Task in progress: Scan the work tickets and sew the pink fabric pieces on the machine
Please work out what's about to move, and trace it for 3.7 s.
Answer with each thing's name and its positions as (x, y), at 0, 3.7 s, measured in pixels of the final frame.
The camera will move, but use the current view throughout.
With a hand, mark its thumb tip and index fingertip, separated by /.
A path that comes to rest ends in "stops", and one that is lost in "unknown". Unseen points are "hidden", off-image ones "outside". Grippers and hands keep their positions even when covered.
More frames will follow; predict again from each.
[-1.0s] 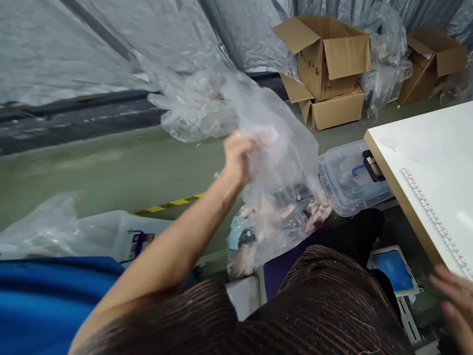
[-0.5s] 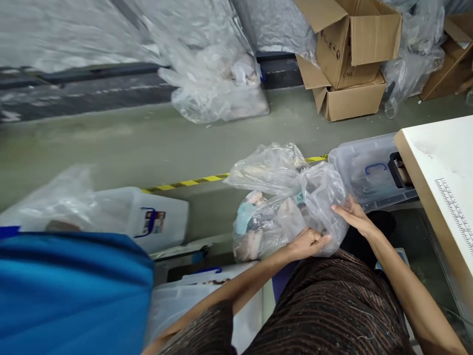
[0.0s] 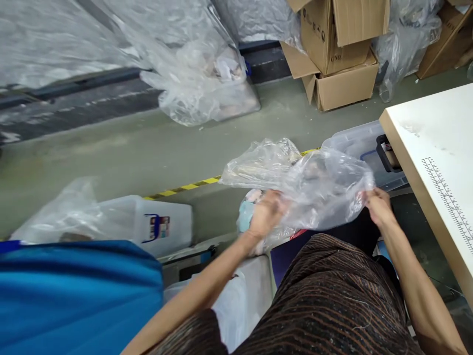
large clear plastic bag with teal and pink fabric pieces: (318, 195) (315, 207)
left hand: (289, 201)/(279, 205) (297, 196)/(300, 189)
right hand: (357, 192)/(359, 195) (366, 175)/(368, 176)

